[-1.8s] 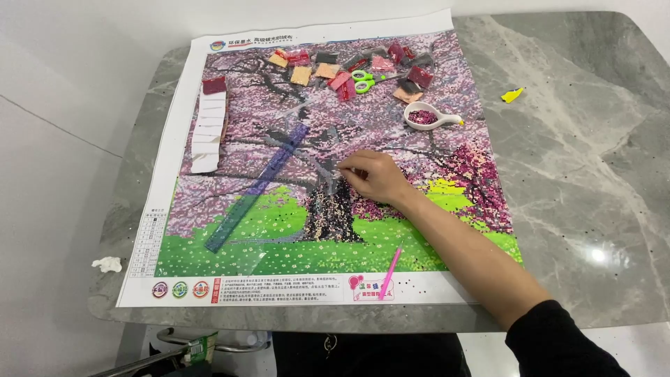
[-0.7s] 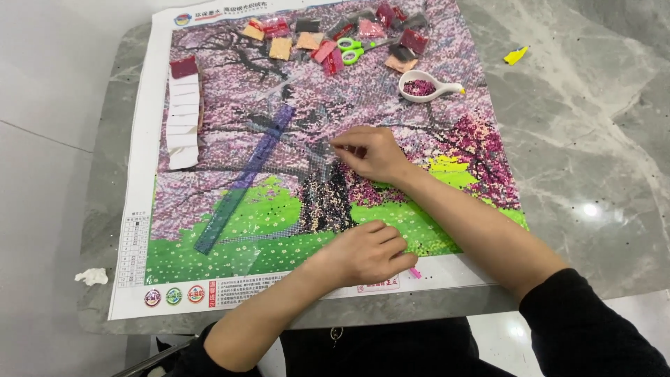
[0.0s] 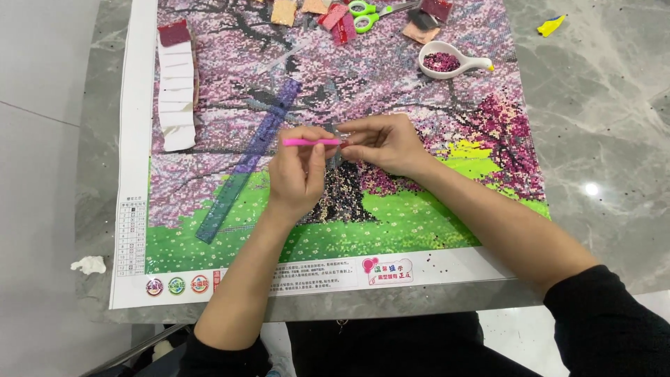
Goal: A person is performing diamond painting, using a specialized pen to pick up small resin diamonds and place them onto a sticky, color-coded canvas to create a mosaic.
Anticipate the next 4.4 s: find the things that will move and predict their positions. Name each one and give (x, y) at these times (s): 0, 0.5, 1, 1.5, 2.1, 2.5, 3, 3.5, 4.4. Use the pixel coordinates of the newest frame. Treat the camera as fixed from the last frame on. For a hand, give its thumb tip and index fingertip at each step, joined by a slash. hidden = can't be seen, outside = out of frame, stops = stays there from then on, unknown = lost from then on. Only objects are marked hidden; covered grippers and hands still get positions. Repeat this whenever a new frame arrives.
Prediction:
pink diamond painting pen: (315, 141) (311, 143) (310, 140) (328, 147) (314, 137) (314, 142) (332, 150) (380, 196) (340, 168)
left hand: (321, 142)/(320, 138) (315, 143)/(314, 139) (315, 140)/(313, 134) (335, 152)/(336, 148) (324, 141)/(324, 136) (324, 143)/(324, 139) (340, 155)/(339, 150) (385, 205)/(388, 197) (353, 172)/(354, 167)
right hand: (344, 155)/(336, 127) (344, 157)/(337, 134) (345, 158)/(337, 135) (342, 162)/(332, 140) (350, 146)/(346, 126) (347, 151)/(341, 133) (350, 142)/(346, 129) (354, 133)/(350, 128) (350, 135)/(345, 128)

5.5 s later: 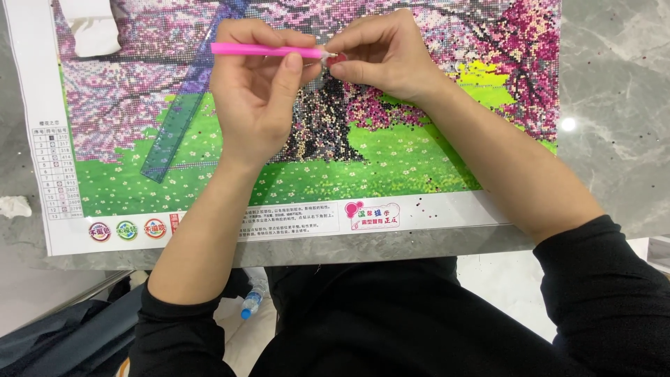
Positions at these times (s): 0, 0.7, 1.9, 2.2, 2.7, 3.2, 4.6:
pink diamond painting pen: (272, 51) (279, 52) (271, 47) (266, 47) (285, 89) (305, 104) (303, 97)
small red wax piece: (336, 60) (333, 62) (336, 66) (336, 67) (381, 102) (388, 118) (385, 113)
left hand: (300, 56)/(283, 42) (305, 55)/(293, 43) (297, 51)/(281, 39) (291, 48)/(272, 36) (305, 92)/(282, 86) (324, 113)/(308, 102) (321, 105)/(307, 94)
right hand: (328, 69)/(322, 51) (328, 70)/(323, 52) (332, 63)/(329, 64) (331, 63)/(328, 65) (381, 99)/(375, 101) (397, 121)/(383, 115) (394, 117)/(377, 110)

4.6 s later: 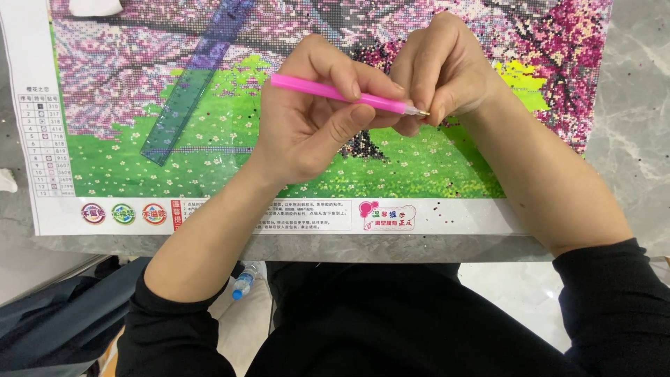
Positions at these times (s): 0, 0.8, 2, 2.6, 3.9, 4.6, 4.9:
pink diamond painting pen: (349, 96) (315, 67) (342, 86) (348, 90) (356, 90) (364, 98) (365, 102)
small red wax piece: (427, 117) (421, 67) (424, 100) (422, 102) hidden hidden hidden
left hand: (370, 108)/(353, 93) (343, 79)/(322, 57) (366, 96)/(350, 81) (373, 100)/(357, 89) (381, 106)/(369, 89) (390, 115)/(381, 98) (391, 121)/(381, 102)
right hand: (438, 124)/(417, 112) (433, 60)/(415, 59) (433, 103)/(416, 95) (429, 105)/(412, 95) (433, 120)/(398, 105) (432, 128)/(400, 111) (434, 114)/(398, 102)

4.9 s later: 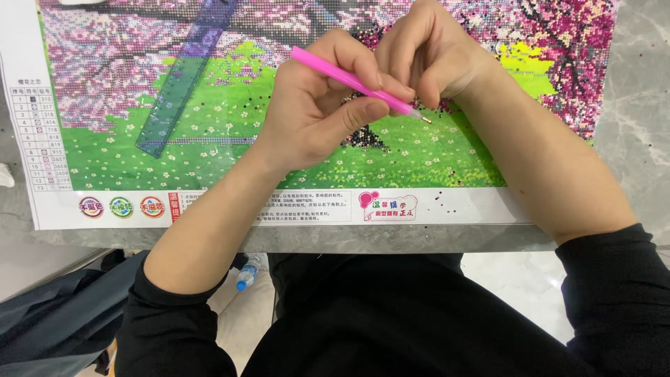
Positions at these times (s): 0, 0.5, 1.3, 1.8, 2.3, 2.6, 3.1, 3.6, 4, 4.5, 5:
pink diamond painting pen: (359, 86) (313, 6) (304, 8) (299, 9) (297, 14) (298, 15) (301, 18) stops
left hand: (387, 106)/(376, 86) (329, 9)/outside (312, 5)/(301, 1) (315, 9)/(301, 6) (312, 17)/(293, 13) (310, 23)/(293, 22) (316, 28)/(297, 28) stops

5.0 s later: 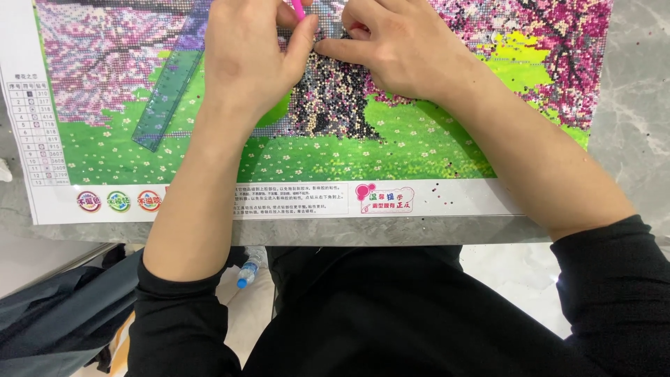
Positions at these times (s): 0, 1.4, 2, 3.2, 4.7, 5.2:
pink diamond painting pen: (297, 8) (294, 9) (299, 13) (324, 14) outside outside
translucent blue ruler: (189, 49) (189, 49) (189, 49) (189, 49) (169, 42) (311, 59)
left hand: (312, 19)/(294, 20) (307, 11)/(291, 11) (309, 20)/(294, 18) (287, 1)/outside outside (323, 45)/(312, 23)
right hand: (366, 36)/(322, 42) (362, 43)/(323, 45) (358, 41)/(325, 36) (354, 34)/(325, 33) outside (359, 32)/(324, 36)

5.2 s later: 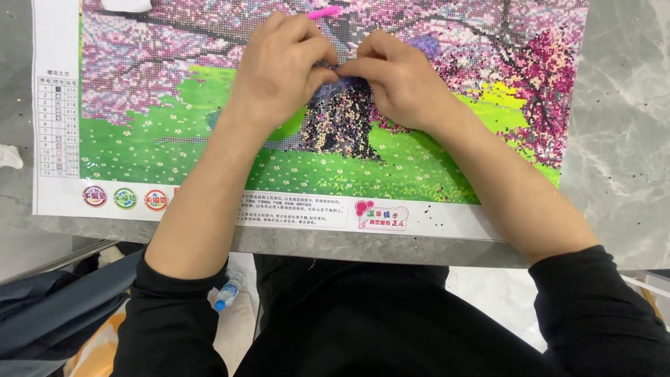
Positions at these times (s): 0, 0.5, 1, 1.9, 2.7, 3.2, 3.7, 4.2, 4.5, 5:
translucent blue ruler: (330, 86) (348, 71) (343, 72) (346, 78) (340, 72) (340, 73) (349, 71) (365, 69) (375, 68) (390, 71)
left hand: (339, 76)/(332, 58) (341, 91)/(325, 102) (330, 81)/(318, 87) (321, 88)/(315, 89) (343, 83)/(341, 78) (337, 86)/(336, 81) (323, 82)/(324, 75) (337, 90)/(336, 84) (339, 97)/(338, 87) (353, 104)/(353, 84)
right hand: (371, 69)/(342, 69) (378, 68)/(359, 59) (377, 68)/(361, 63) (393, 67)/(362, 74) (393, 74)/(361, 83) (394, 73)/(364, 83) (414, 66)/(380, 75) (410, 67)/(373, 76) (412, 67)/(375, 76) (416, 70)/(385, 81)

